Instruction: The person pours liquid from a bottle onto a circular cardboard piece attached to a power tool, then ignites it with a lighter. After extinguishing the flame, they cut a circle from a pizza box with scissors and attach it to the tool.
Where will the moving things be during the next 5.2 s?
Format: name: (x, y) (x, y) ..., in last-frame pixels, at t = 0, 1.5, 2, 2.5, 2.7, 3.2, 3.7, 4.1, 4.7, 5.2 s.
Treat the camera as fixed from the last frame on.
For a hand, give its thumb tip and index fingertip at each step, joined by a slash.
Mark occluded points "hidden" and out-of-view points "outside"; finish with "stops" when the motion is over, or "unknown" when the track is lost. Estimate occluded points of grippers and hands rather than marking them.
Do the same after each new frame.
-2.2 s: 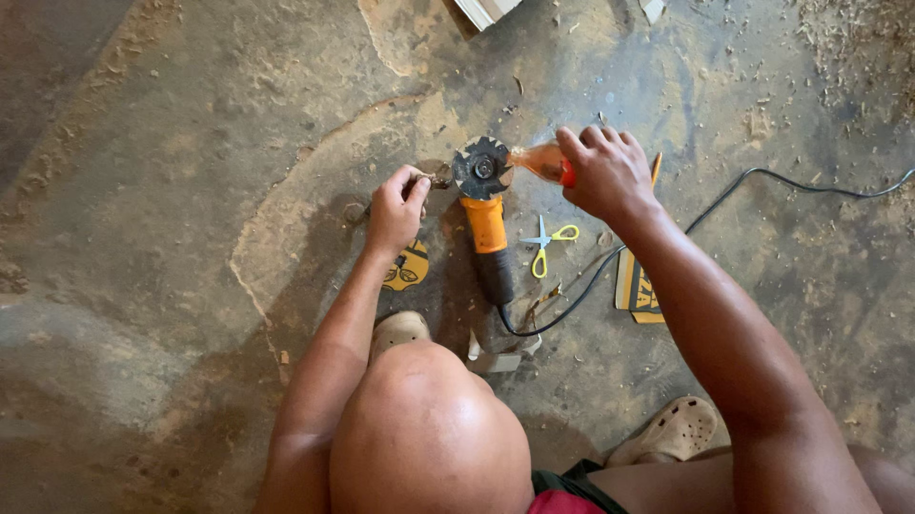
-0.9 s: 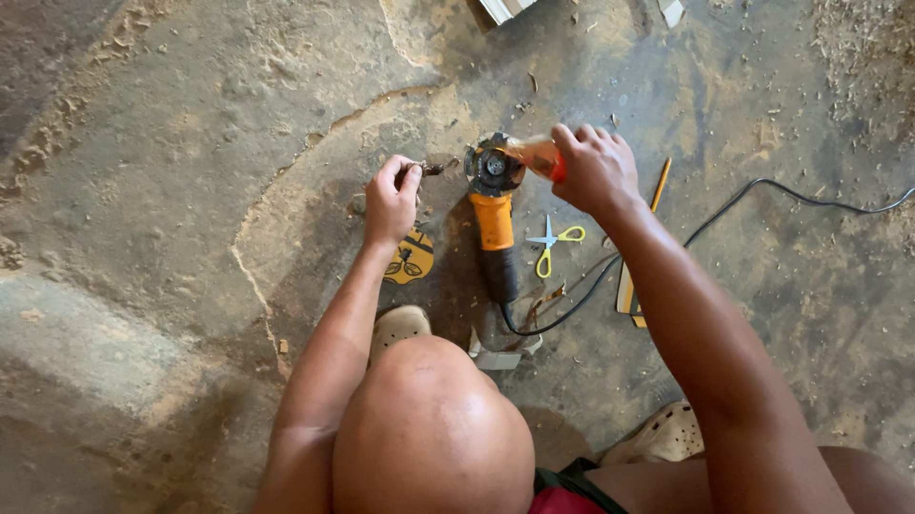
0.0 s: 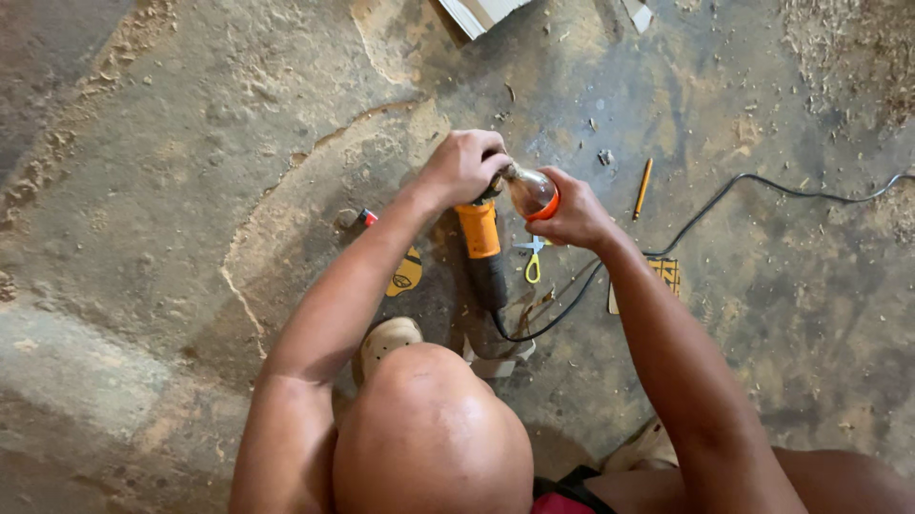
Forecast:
clear bottle with red label: (533, 193) (175, 195) (121, 188) stops
yellow printed cardboard disc: (400, 271) (387, 271) (477, 212) (478, 179) (473, 180) (484, 174) (477, 173) (477, 173) (478, 198) (505, 173)
dark cloth bottle wick: (503, 168) (158, 177) (61, 184) stops
left hand: (508, 157)/(501, 157) (210, 168)/(149, 169) (142, 174)/(47, 179) (341, 214)/(297, 188) (399, 211)/(379, 189) (491, 218)/(451, 190) (491, 221)/(455, 196) (490, 220)/(454, 191) (485, 215)/(458, 193) (483, 220)/(456, 200)
right hand: (530, 226)/(532, 180) (401, 274)/(368, 247) (502, 198)/(496, 189) (501, 164)/(505, 152) (506, 168)/(519, 140) (481, 204)/(485, 160) (473, 202)/(483, 150) (471, 209)/(473, 148) (452, 261)/(472, 181) (456, 232)/(497, 159)

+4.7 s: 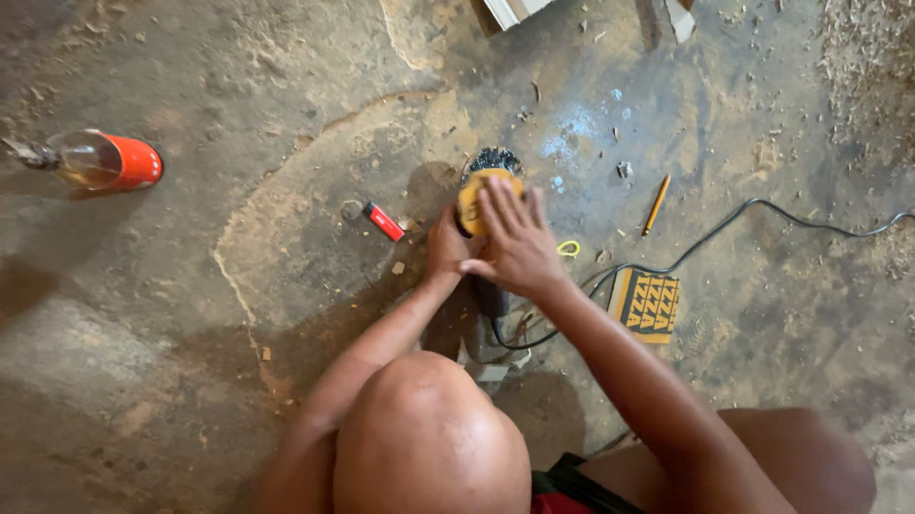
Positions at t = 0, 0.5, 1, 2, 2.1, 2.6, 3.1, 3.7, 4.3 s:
yellow printed cardboard disc: (490, 201) (522, 178) (482, 174) (489, 166) (489, 199) (504, 202) (521, 172) (483, 206) (510, 171)
right hand: (457, 265)/(486, 183) (465, 236)/(515, 162) (441, 238)/(486, 163) (445, 237)/(483, 159) (453, 264)/(483, 185) (458, 262)/(491, 184) (465, 220)/(508, 158) (444, 263)/(473, 189) (455, 225)/(497, 159)

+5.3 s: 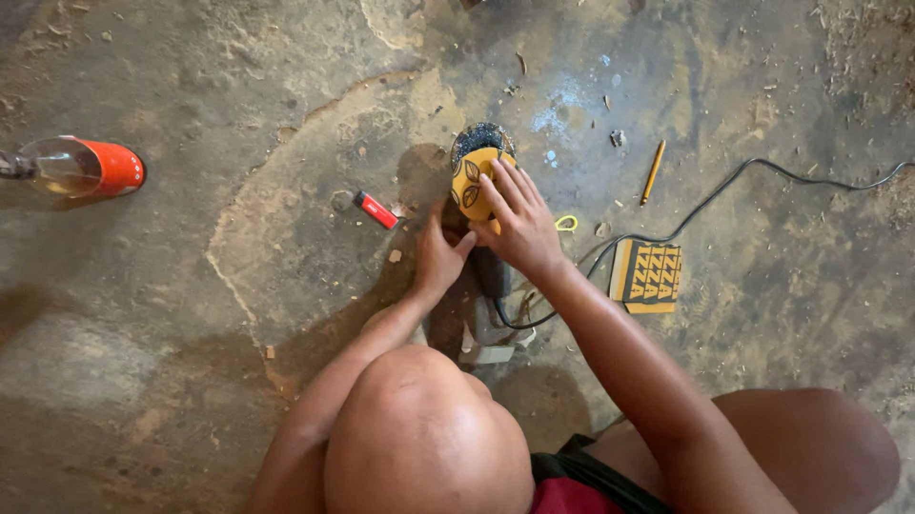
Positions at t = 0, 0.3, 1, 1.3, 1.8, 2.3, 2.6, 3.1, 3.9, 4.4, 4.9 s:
yellow printed cardboard disc: (483, 183) (496, 186) (512, 132) (485, 152) (468, 171) (578, 129) (578, 98) (555, 95) stops
red lighter: (376, 210) (376, 210) (376, 210) (376, 210) (376, 210) (376, 210) (377, 212) (416, 249) (567, 183) (526, 173) hidden
left hand: (478, 231)/(450, 192) (483, 226)/(455, 186) (492, 227)/(458, 182) (488, 224)/(455, 179) (487, 218)/(461, 186) (415, 206)/(415, 179) (358, 212)/(376, 180) (410, 249)/(407, 232) (486, 244)/(466, 211) (483, 246)/(463, 223) (448, 320)/(440, 317)
right hand: (475, 225)/(483, 178) (499, 208)/(494, 194) (527, 170)/(525, 152) (468, 189)/(492, 146) (452, 210)/(467, 167) (615, 130)/(600, 129) (613, 126)/(581, 116) (452, 245)/(446, 225) (571, 146)/(550, 180) (515, 145)/(518, 175) (568, 112)/(574, 132)

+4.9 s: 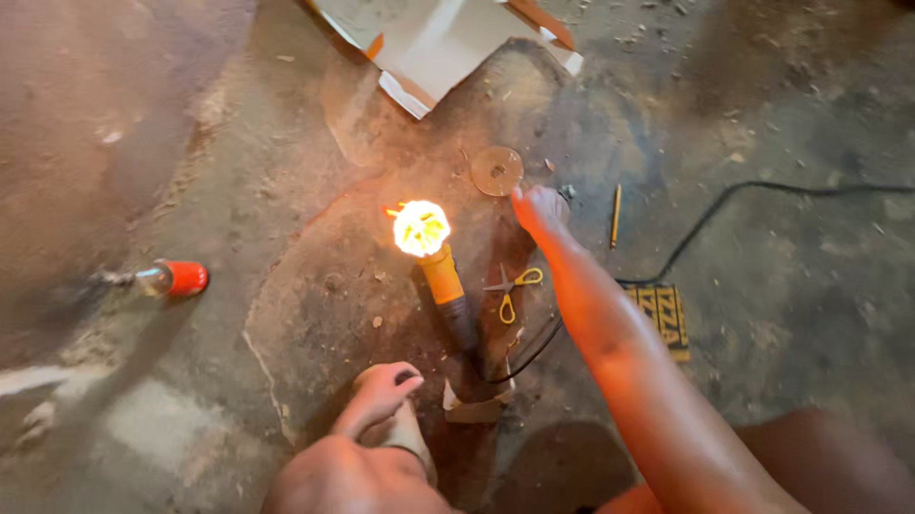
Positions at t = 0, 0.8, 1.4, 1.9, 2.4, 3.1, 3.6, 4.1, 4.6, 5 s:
red lighter: hidden hidden hidden hidden hidden hidden (634, 316) (604, 347) (590, 360) (590, 361)
left hand: (425, 376)/(423, 375) outside outside outside/(531, 513) outside (579, 477)/(543, 420) (542, 392)/(516, 368) (576, 376)/(537, 335) stops
right hand: (509, 181)/(529, 196) (581, 178)/(569, 191) (521, 192)/(535, 191) (539, 175)/(549, 176) (508, 169)/(528, 179) (596, 215)/(616, 237) (592, 318)/(612, 311) (589, 345)/(601, 333) (579, 359)/(584, 347) (576, 358)/(583, 345)

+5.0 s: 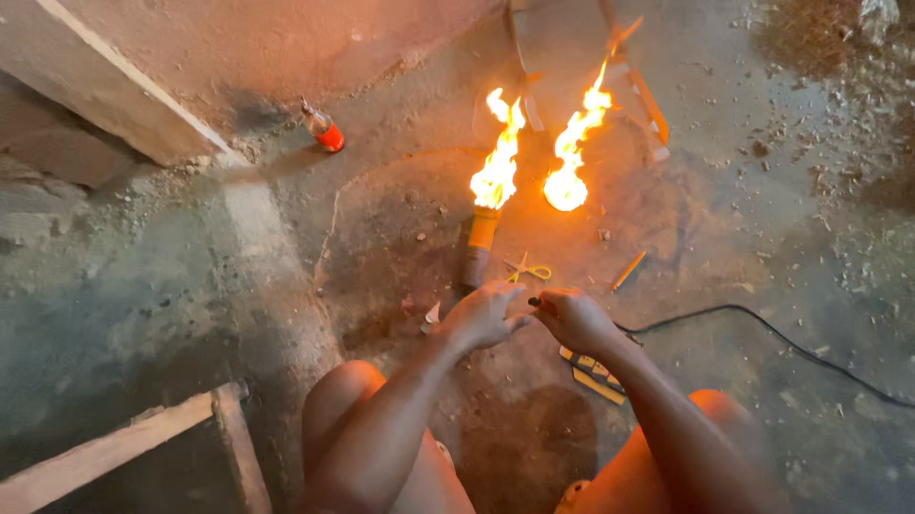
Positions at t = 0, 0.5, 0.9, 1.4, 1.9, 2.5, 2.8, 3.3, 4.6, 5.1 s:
red lighter: (542, 304) (538, 301) (534, 303) (525, 310) (527, 313) (556, 346) (561, 360) (561, 365) hidden (584, 418)
left hand: (527, 322)/(520, 287) (525, 318)/(518, 283) (523, 317)/(518, 282) (520, 321)/(513, 287) (518, 322)/(513, 287) (518, 349)/(524, 305) (525, 359)/(530, 313) (518, 361)/(523, 312) (464, 391)/(481, 366) (503, 391)/(506, 342)
right hand: (535, 313)/(545, 310) (538, 311)/(542, 307) (531, 313)/(540, 310) (524, 318)/(536, 318) (528, 323)/(537, 322) (554, 356)/(565, 355) (559, 370)/(562, 360) (563, 378)/(571, 373) (583, 474)/(581, 466) (579, 423)/(579, 407)

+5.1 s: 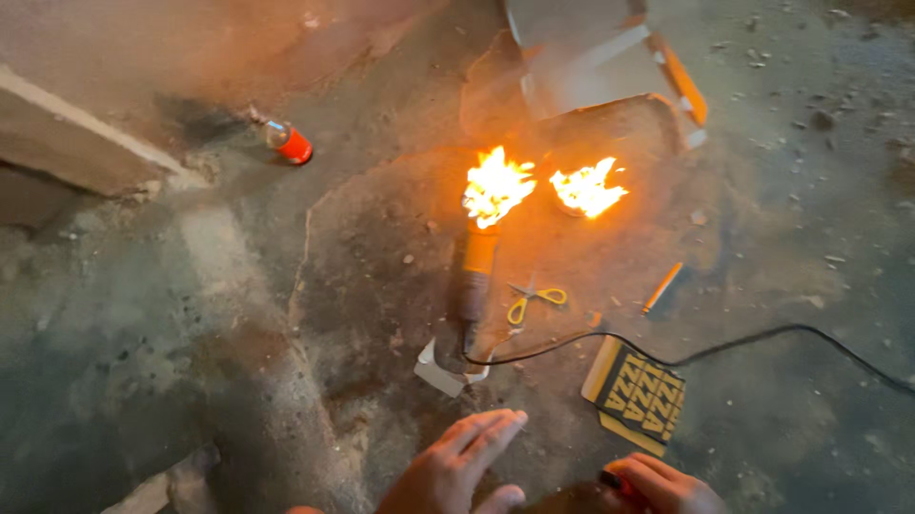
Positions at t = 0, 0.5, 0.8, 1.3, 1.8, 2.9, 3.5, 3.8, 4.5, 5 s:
red lighter: (618, 484) (631, 491) (639, 496) outside outside (664, 445) (829, 430) (774, 369) (770, 408) (685, 261)
left hand: (511, 492)/(512, 419) (486, 484)/(500, 459) (502, 490)/(507, 427) (497, 510)/(507, 486) (464, 478)/(468, 451) (562, 389)/(577, 332) (486, 439)/(485, 379) (495, 411)/(485, 355) (521, 415)/(520, 365) (576, 294)/(577, 222)
right hand: (611, 490)/(610, 468) (642, 509)/(638, 496) (638, 501)/(635, 487) outside/(633, 512) outside (665, 467)/(669, 452) (792, 437)/(790, 440) (747, 372)/(750, 379) (750, 408)/(746, 408) (678, 268)/(692, 279)

